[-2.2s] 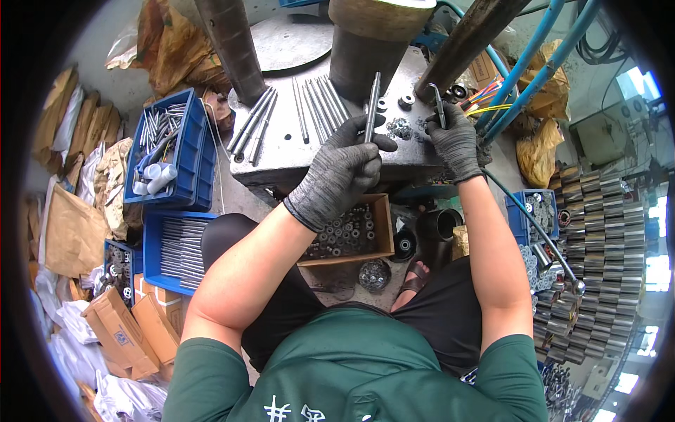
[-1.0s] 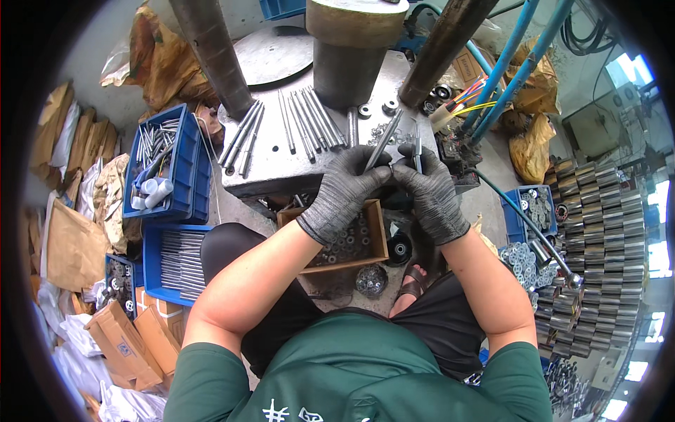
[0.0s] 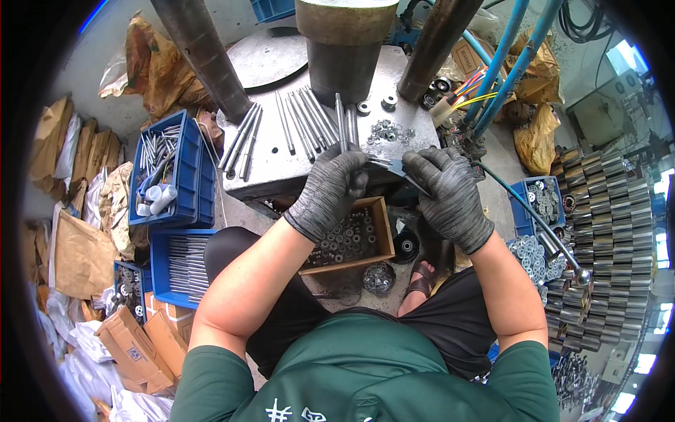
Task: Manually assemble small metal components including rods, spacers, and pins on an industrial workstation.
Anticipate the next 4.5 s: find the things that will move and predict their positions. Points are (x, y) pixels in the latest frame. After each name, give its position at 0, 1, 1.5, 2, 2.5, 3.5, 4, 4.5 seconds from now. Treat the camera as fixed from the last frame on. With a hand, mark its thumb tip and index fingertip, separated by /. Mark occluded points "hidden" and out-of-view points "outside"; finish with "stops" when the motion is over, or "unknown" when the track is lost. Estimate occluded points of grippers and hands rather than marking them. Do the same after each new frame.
bent-nose circlip pliers: (419, 162) (446, 151) (437, 179) (420, 193) (428, 194) (445, 152) (413, 152) (407, 123)
steel rod: (342, 129) (381, 143) (395, 167) (390, 184) (373, 177) (250, 143) stops
steel rod: (285, 122) (285, 122) (285, 122) (285, 122) (285, 122) (289, 137) (291, 144) (291, 137)
small retaining ring: (368, 158) (419, 124) (404, 167) (389, 186) hidden hidden hidden hidden
left hand: (360, 154)/(358, 153) (366, 160)/(372, 144) (372, 176)/(383, 157) (384, 176)/(395, 177) (374, 168)/(391, 178) (291, 144)/(287, 133) (296, 170)/(288, 145) (297, 146)/(304, 139)

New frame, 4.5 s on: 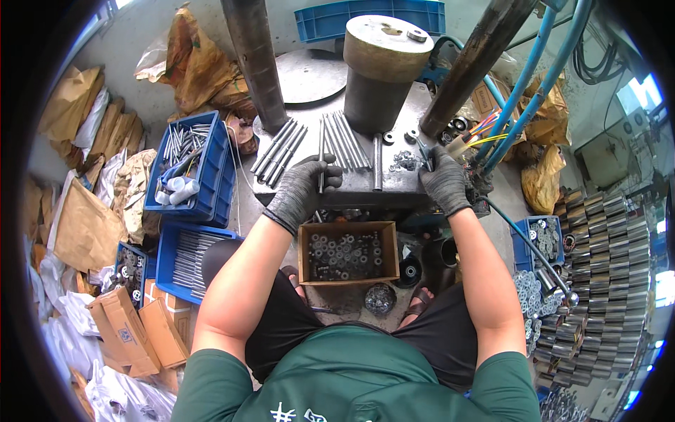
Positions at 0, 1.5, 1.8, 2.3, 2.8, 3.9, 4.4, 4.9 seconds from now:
bent-nose circlip pliers: (425, 155) (448, 157) (452, 159) (454, 161) (455, 169) (463, 163) (431, 188) (427, 189)
steel rod: (322, 154) (413, 147) (410, 141) (402, 133) (409, 144) (387, 148) stops
small retaining ring: hidden hidden (424, 162) (416, 159) hidden hidden (410, 172) (403, 172)
left hand: (326, 163)/(333, 158) (418, 171)/(418, 167) (421, 164)/(422, 164) (414, 156)/(410, 152) (417, 164)/(416, 163) (400, 169)/(398, 167) (396, 169)/(392, 167) (396, 172)/(391, 169)
right hand: (422, 168)/(430, 157) (429, 170)/(431, 159) (433, 166)/(437, 156) (445, 176)/(444, 159) (438, 184)/(449, 168) (449, 175)/(454, 158) (449, 201)/(440, 177) (447, 200)/(436, 179)

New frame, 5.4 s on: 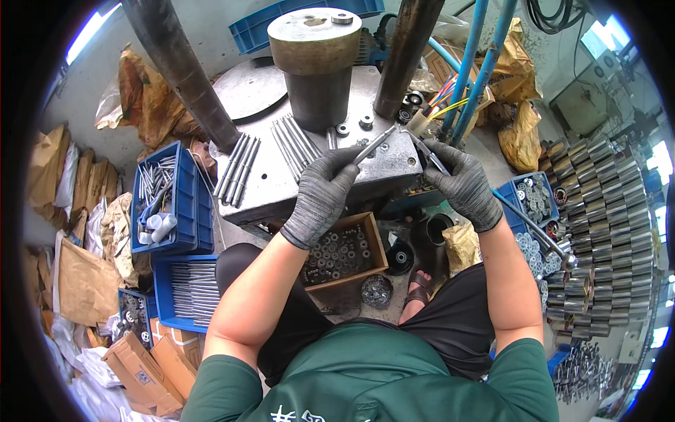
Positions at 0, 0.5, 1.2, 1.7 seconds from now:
bent-nose circlip pliers: (428, 154) (434, 162) (399, 196) (391, 199)
steel rod: (370, 149) (371, 158) (385, 175) (380, 176)
small retaining ring: (402, 130) (407, 143) (369, 188) (362, 195)
left hand: (354, 167)/(357, 153) (353, 177)/(355, 162) (360, 186)/(372, 172) (353, 193)/(375, 170)
right hand: (430, 171)/(425, 146) (437, 182)/(428, 153) (414, 215)/(396, 188) (406, 217)/(388, 191)

